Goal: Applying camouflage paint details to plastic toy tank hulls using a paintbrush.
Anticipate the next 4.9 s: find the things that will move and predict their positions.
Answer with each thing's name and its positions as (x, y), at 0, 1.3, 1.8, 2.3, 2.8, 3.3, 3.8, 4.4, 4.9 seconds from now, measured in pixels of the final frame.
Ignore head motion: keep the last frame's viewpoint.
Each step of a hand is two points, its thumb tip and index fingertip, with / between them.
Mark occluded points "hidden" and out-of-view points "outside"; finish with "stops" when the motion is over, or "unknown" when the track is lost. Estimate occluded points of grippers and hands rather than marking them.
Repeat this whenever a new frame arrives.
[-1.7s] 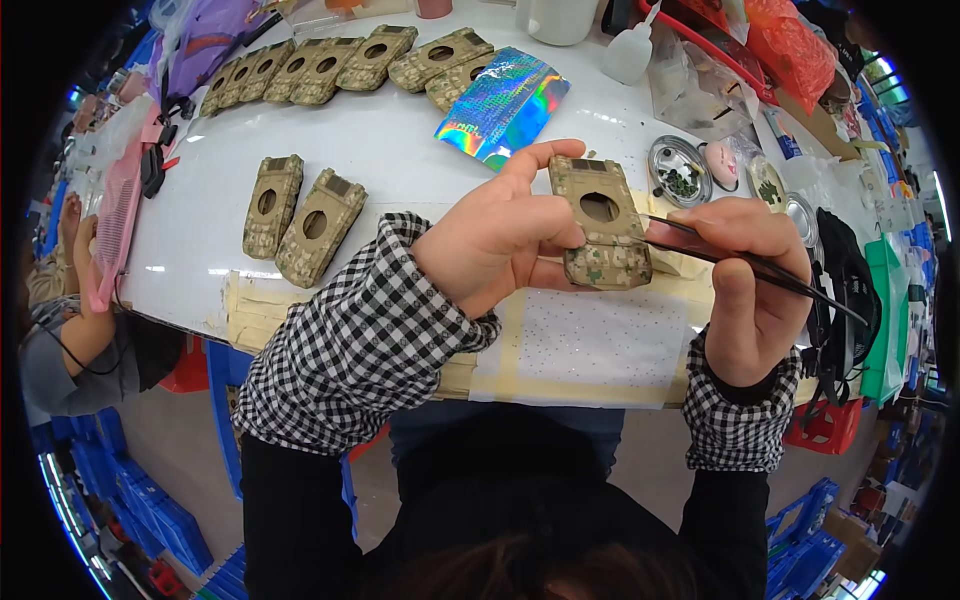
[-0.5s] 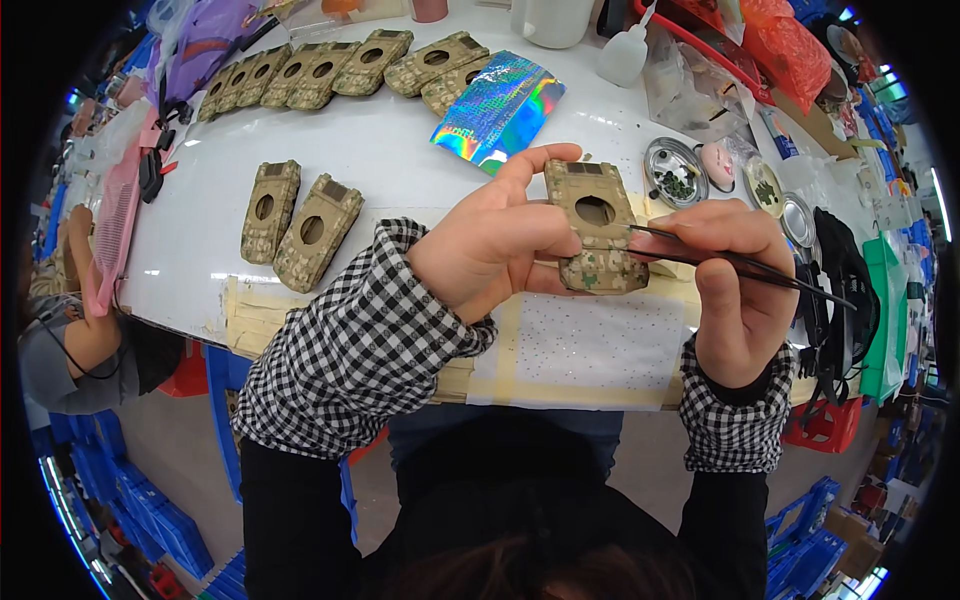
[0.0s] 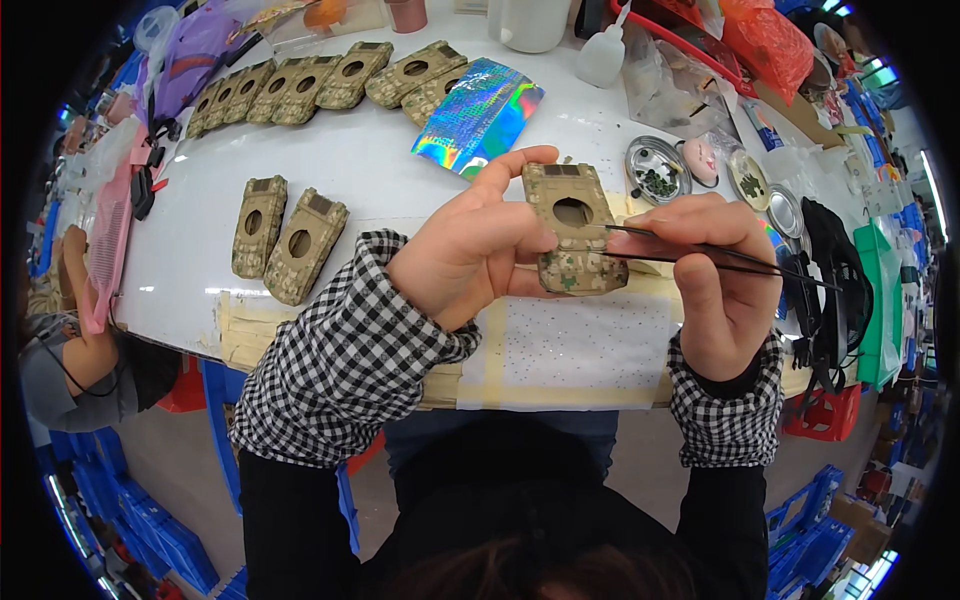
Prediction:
camouflage toy tank hull: (574, 228) (555, 204) (559, 210) (561, 211) (551, 202) (544, 194) (520, 194) (515, 227) (505, 229)
black tweezers: (720, 259) (829, 295) (792, 273) (861, 245) hidden hidden hidden hidden outside
red snack packet: hidden hidden hidden hidden hidden hidden hidden (836, 71) outside
left hand: (544, 228)/(554, 161) (519, 196)/(535, 141) (528, 220)/(532, 142) (526, 224)/(530, 145) (521, 203)/(529, 138) (500, 210)/(516, 136) (486, 210)/(500, 143) (504, 197)/(498, 168) (495, 214)/(474, 179)
right hand: (672, 263)/(663, 227) (833, 280)/(803, 221) (774, 236)/(773, 226) (851, 182)/(835, 163) (890, 132)/(887, 135) (861, 115)/(863, 116) (835, 74)/(840, 79) (851, 82)/(837, 66) outside

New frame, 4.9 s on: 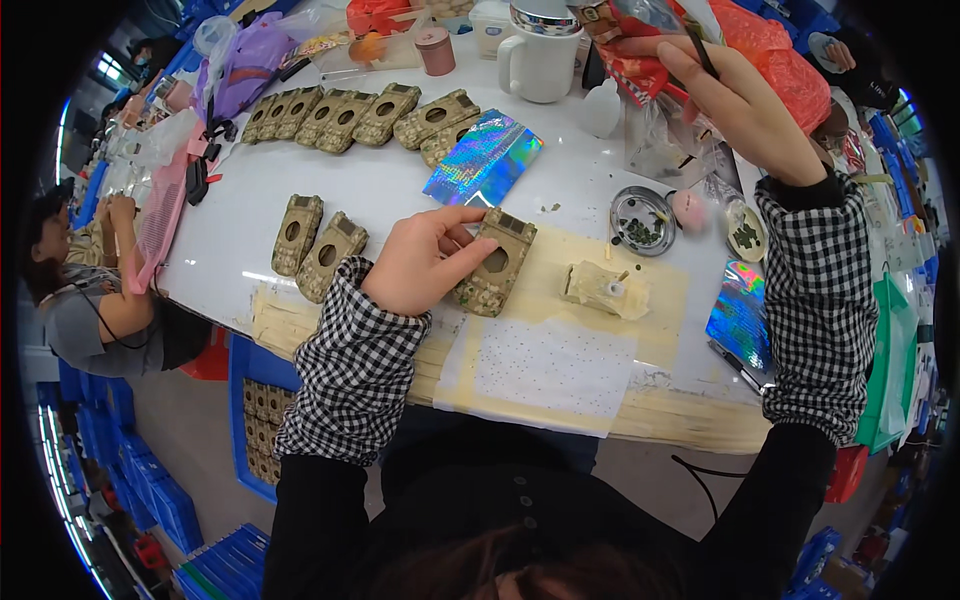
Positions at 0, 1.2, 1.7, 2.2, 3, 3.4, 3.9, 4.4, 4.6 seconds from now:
black tweezers: (699, 48) (539, 105) (554, 60) (555, 64) (556, 71) (559, 58) (554, 47) (533, 52) (534, 56)
red snack packet: (633, 52) (517, 95) (511, 88) (508, 91) (525, 100) (519, 97) (520, 97) (516, 106) (514, 104)
left hand: (488, 250)/(478, 217) (501, 132)/(510, 110) (489, 107)/(502, 100) (498, 109)/(505, 99) (511, 113)/(525, 111) (497, 102)/(522, 96) (499, 105)/(522, 91) (507, 117)/(528, 104) (506, 117)/(525, 107)
right hand: (664, 51)/(622, 48) (548, 121)/(514, 85) (534, 99)/(525, 65) (556, 53)/(565, 46) (564, 94)/(534, 76) (550, 92)/(525, 65) (534, 72)/(516, 48) (523, 89)/(518, 78) (519, 90)/(520, 77)

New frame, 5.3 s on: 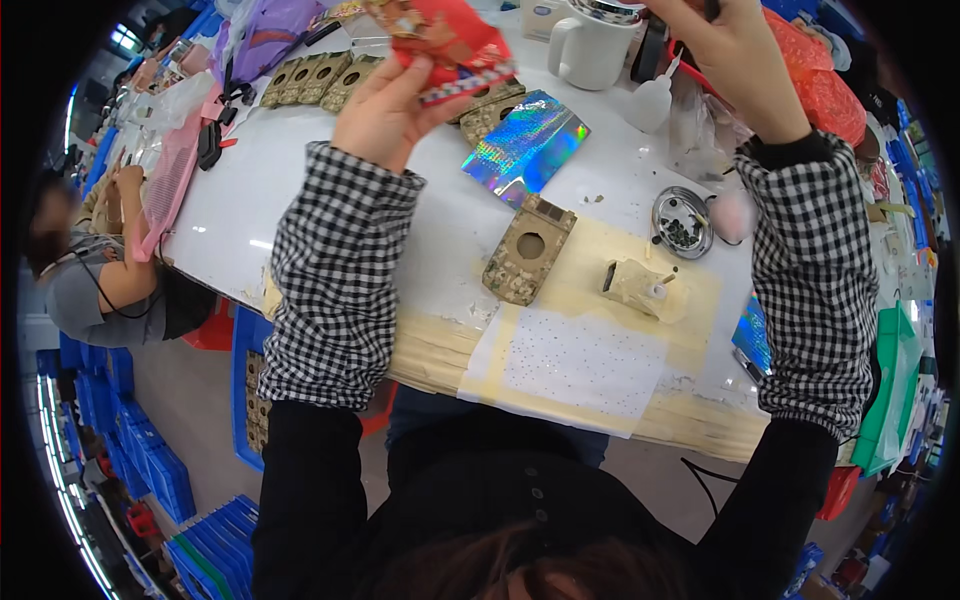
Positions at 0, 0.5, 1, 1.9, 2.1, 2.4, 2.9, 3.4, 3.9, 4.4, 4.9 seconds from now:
black tweezers: (710, 9) (752, 77) (663, 243) (632, 530) (630, 534) (674, 466) (741, 396) (796, 446) (799, 448) (795, 453) (747, 384)
red snack packet: (447, 42) (197, 196) (191, 210) stops
small tan nut: hidden hidden (602, 206) (593, 372) (589, 405) (581, 451) (599, 426) hidden hidden hidden (605, 445)
left hand: (414, 60)/(434, 48) (203, 194)/(198, 200) (389, 163)/(405, 142) (548, 481)/(579, 451) (549, 495)/(579, 469) (563, 447)/(594, 436) (570, 453)/(619, 434) outside outside outside (618, 466)/(656, 480)
right hand: outside (677, 77)/(670, 60) (609, 221)/(611, 193) (603, 478)/(590, 457) (601, 488)/(584, 470) (597, 459)/(594, 439) (647, 435)/(649, 392) (716, 520)/(746, 458) (717, 518)/(735, 460) (703, 520)/(723, 463) (660, 522)/(670, 501)

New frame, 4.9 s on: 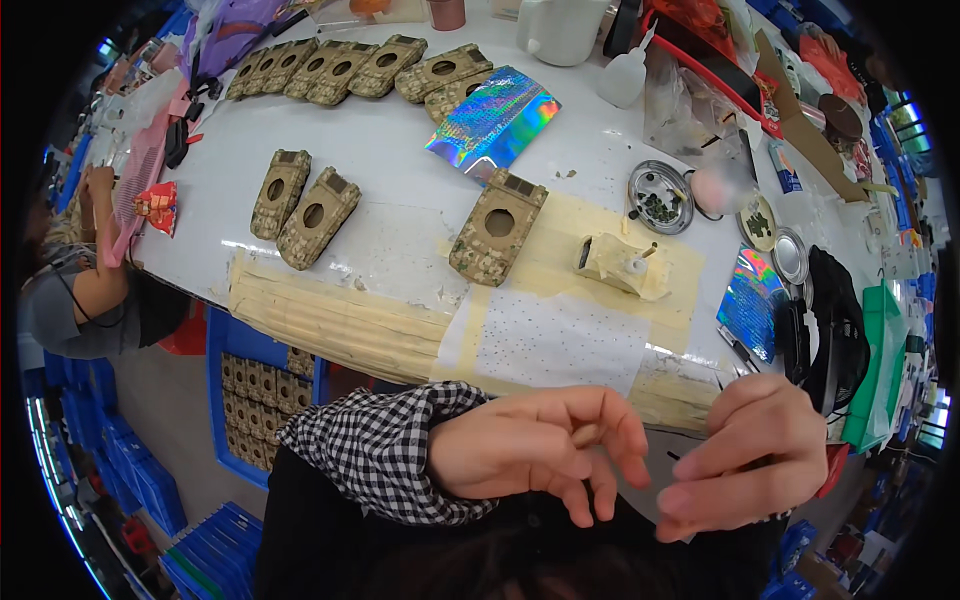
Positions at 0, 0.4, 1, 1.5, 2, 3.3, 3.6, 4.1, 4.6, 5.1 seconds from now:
camouflage toy tank hull: (498, 228) (498, 228) (498, 228) (498, 228) (498, 228) (559, 145) (557, 153) (552, 159) stops
black tweezers: (744, 360) (606, 552) (637, 564) (676, 516) (715, 453) (753, 325) (743, 316) (729, 317) (729, 308) (690, 288)
small tan nut: (586, 435) (518, 481) hidden hidden hidden hidden hidden hidden hidden hidden
left hand: (603, 458)/(646, 471) (545, 436)/(561, 484) (339, 303)/(348, 301) (363, 316)/(356, 313) (477, 276)/(460, 179) (503, 105)/(564, 125) (502, 114)/(562, 137) (498, 122)/(557, 144) (493, 122)/(549, 141) (496, 125)/(549, 143)
right hand: (653, 518)/(665, 496) (563, 515)/(558, 491) (579, 529)/(579, 509) (689, 519)/(710, 464) (765, 567)/(716, 436) (724, 349)/(719, 312) (708, 319)/(709, 299) (699, 286)/(699, 266) (699, 274)/(700, 257) (659, 266)/(668, 235)

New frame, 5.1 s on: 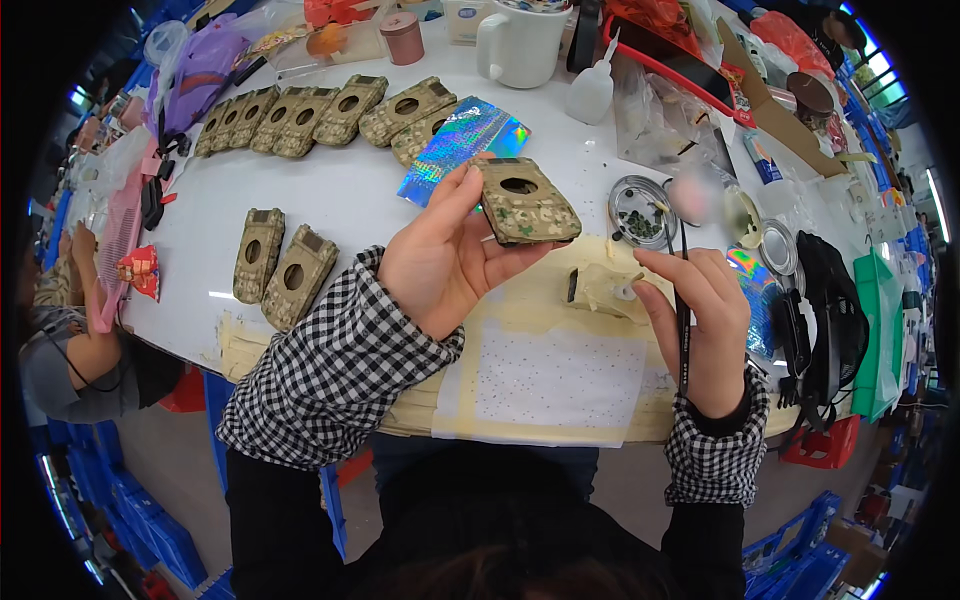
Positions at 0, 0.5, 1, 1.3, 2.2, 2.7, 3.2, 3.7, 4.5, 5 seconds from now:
camouflage toy tank hull: (526, 199) (532, 205) (532, 203) (532, 204) (563, 271) (566, 273) (568, 274) (566, 274) (525, 214) (531, 216)
black tweezers: (682, 307) (688, 310) (695, 313) (691, 312) (689, 318) (681, 315) (680, 315) (690, 313) (706, 361) (661, 430)
thin wooden applicator stick: (636, 279) (639, 282) (642, 286) (641, 284) (610, 295) (605, 292) (607, 291) (616, 290) (637, 295) (637, 295)
left hand: (466, 166)/(522, 175) (471, 171)/(518, 166) (472, 170)/(514, 162) (473, 170)/(516, 162) (509, 228)/(544, 210) unknown
right hand: (648, 289)/(655, 257) (650, 285)/(663, 279) (657, 285)/(670, 279) (656, 286)/(670, 280) (625, 300)/(634, 279) (616, 295)/(626, 279) (614, 296)/(624, 281) (638, 292)/(643, 276) (684, 346)/(699, 276) (617, 442)/(625, 403)

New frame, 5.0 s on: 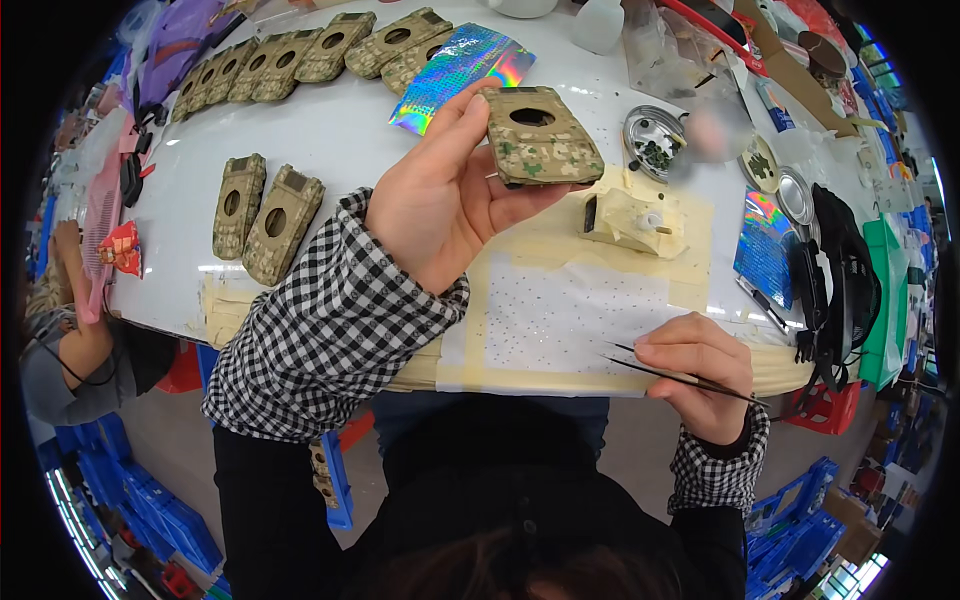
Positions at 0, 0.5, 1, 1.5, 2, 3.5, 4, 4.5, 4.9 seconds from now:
black tweezers: (690, 378) (703, 361) stops
right hand: (642, 391)/(650, 347) (668, 366)/(661, 353) (680, 363)/(672, 357) stops

